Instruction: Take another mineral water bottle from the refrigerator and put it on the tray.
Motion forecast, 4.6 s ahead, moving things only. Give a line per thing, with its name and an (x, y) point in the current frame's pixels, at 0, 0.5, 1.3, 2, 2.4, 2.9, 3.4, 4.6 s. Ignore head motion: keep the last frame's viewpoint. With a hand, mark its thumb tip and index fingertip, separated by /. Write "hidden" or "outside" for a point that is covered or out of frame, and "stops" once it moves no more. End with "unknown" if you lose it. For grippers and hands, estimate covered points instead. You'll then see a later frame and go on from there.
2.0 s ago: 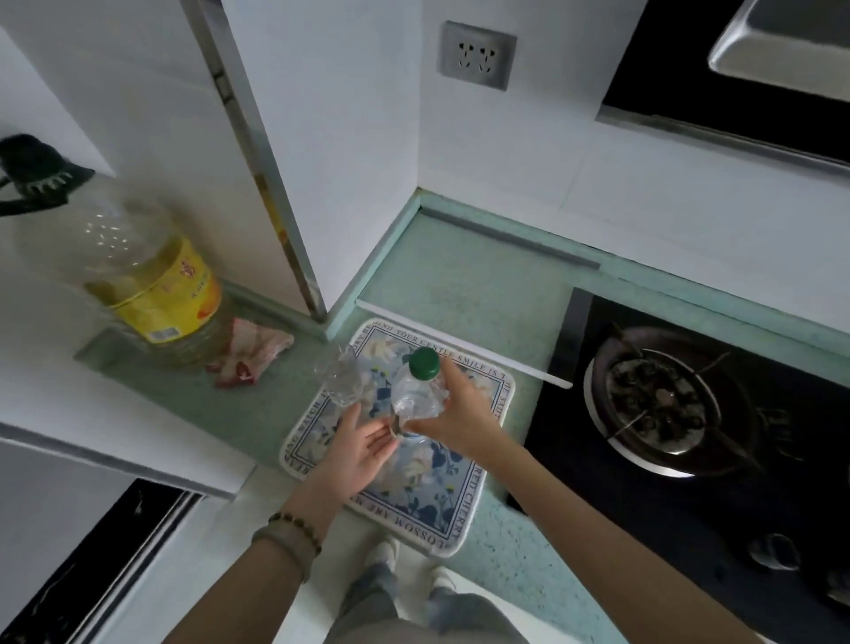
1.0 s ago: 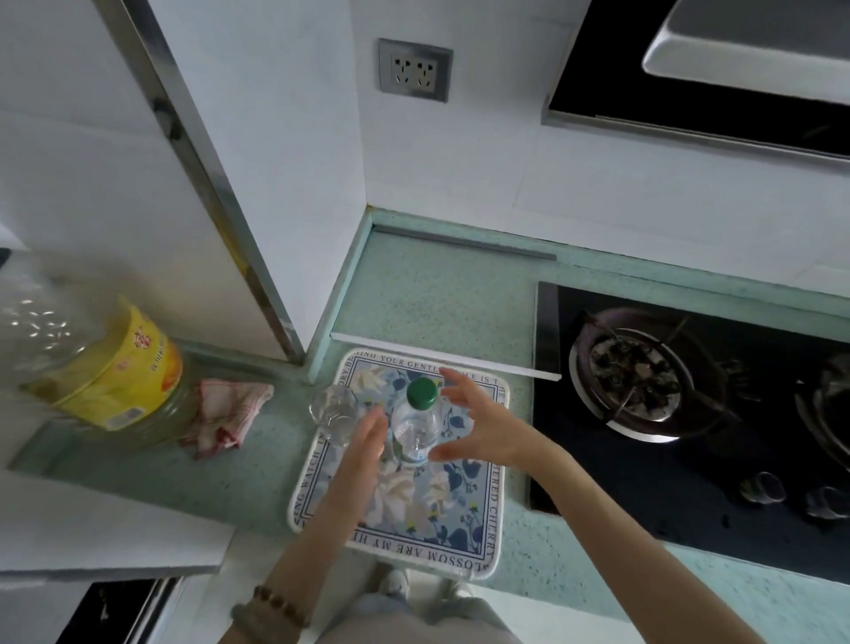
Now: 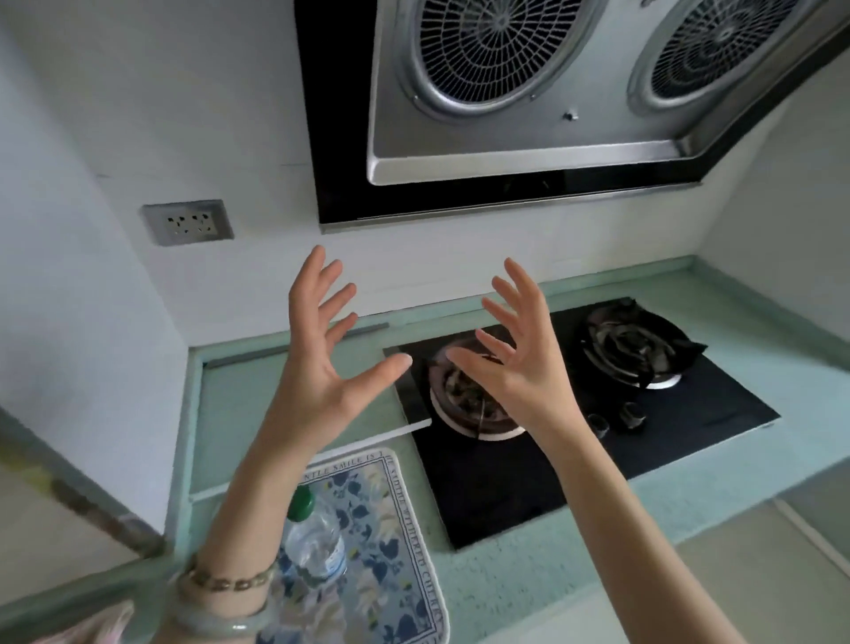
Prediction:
left hand: (407, 358)/(331, 247) (703, 399)/(653, 274) outside outside outside unknown
right hand: (448, 352)/(500, 261) (752, 417)/outside outside outside unknown

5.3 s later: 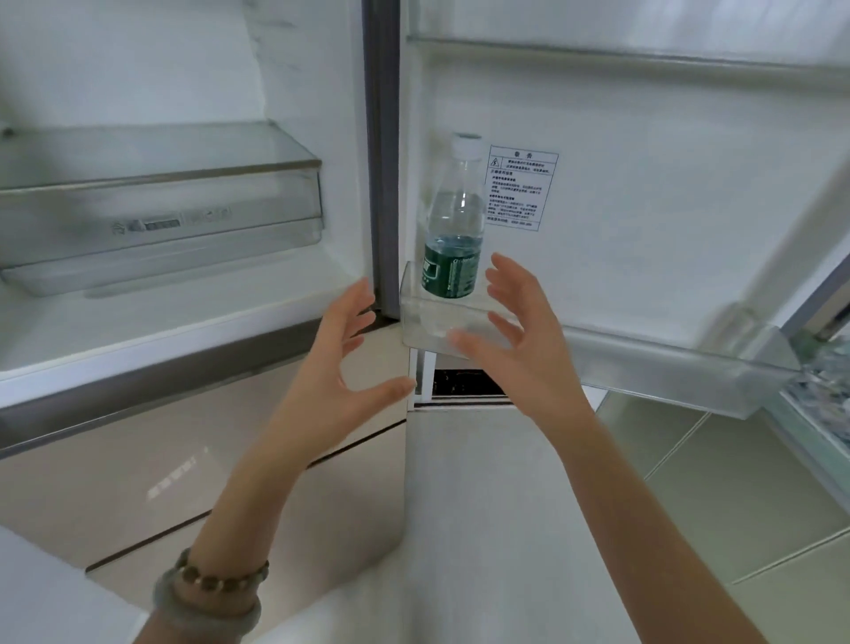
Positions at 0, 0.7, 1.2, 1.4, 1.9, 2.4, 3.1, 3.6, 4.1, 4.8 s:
water bottle with white cap and green label: (454, 242) (453, 245) (455, 246) (465, 220) (516, 150) (822, 253) outside outside outside outside
left hand: (416, 384)/(373, 278) (431, 318)/(419, 228) (427, 324)/(426, 228) (426, 326)/(418, 232) (445, 303)/(456, 236) (624, 305)/(663, 373) outside outside outside unknown
right hand: (446, 331)/(486, 257) (430, 253)/(472, 202) (428, 257)/(472, 210) (436, 242)/(481, 189) (483, 177)/(547, 89) (765, 284)/outside outside outside outside outside

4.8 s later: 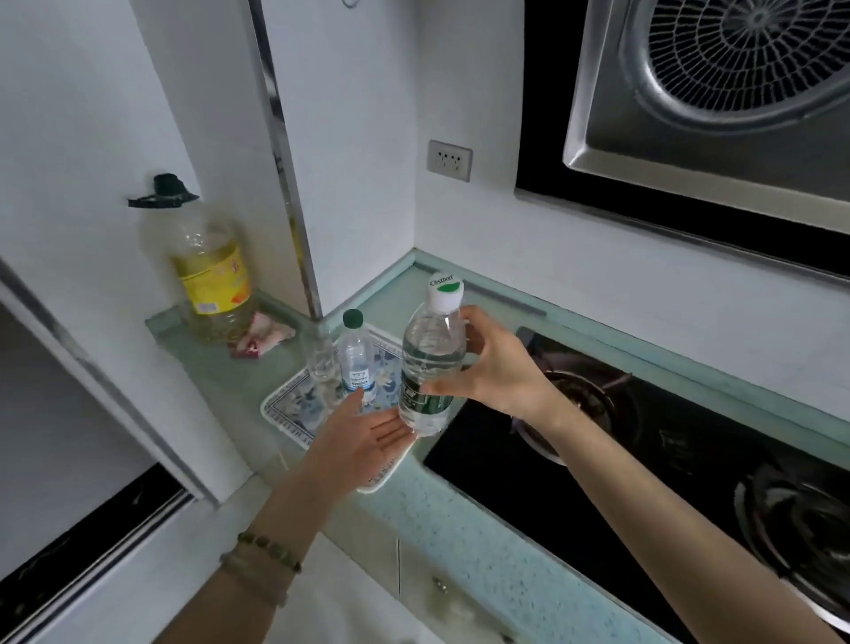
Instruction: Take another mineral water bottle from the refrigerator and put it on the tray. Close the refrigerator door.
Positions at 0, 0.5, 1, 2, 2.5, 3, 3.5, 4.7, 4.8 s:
water bottle with white cap and green label: (433, 360) (422, 371) (410, 376) stops
right hand: (420, 391)/(438, 321) (417, 392)/(425, 341) (399, 400)/(409, 354) (395, 387)/(430, 325) (378, 356)/(425, 282) (337, 417)/(392, 323) (299, 512)/(389, 391) outside outside

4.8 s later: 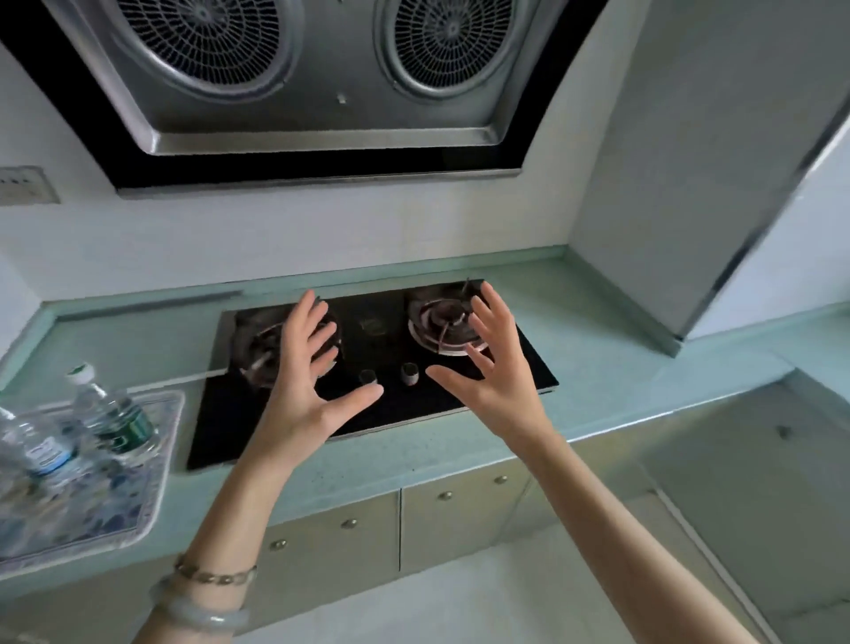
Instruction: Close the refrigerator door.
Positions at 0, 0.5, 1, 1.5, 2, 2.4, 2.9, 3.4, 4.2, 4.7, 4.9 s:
left hand: (383, 388)/(322, 288) (692, 379)/(649, 269) outside outside unknown
right hand: (430, 370)/(481, 286) (718, 379)/(826, 310) outside outside unknown

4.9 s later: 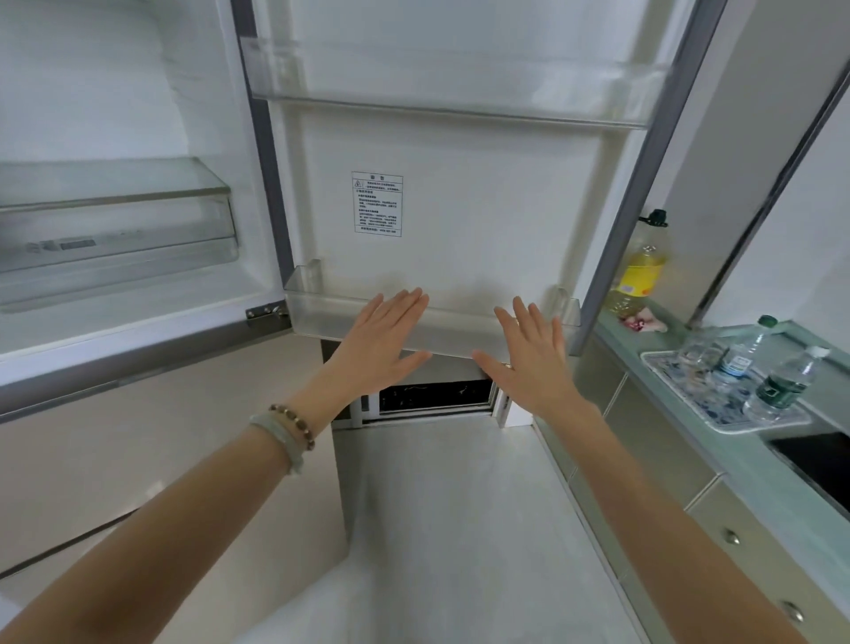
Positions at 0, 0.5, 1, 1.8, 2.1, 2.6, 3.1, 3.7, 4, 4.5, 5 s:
upper refrigerator door: (465, 113) (465, 113) (448, 111) (327, 136) (231, 136) (118, 138) outside outside outside outside outside
left hand: (429, 346)/(423, 290) (426, 358)/(420, 300) (386, 383)/(375, 323) (341, 573)/(351, 447) outside/(296, 512) outside/(131, 533) outside outside outside outside outside
right hand: (476, 346)/(499, 304) (466, 353)/(488, 314) (431, 403)/(449, 338) (323, 514)/(344, 424) (222, 586)/(239, 467) outside/(276, 559) outside/(208, 566) (9, 562)/(6, 405) outside outside outside

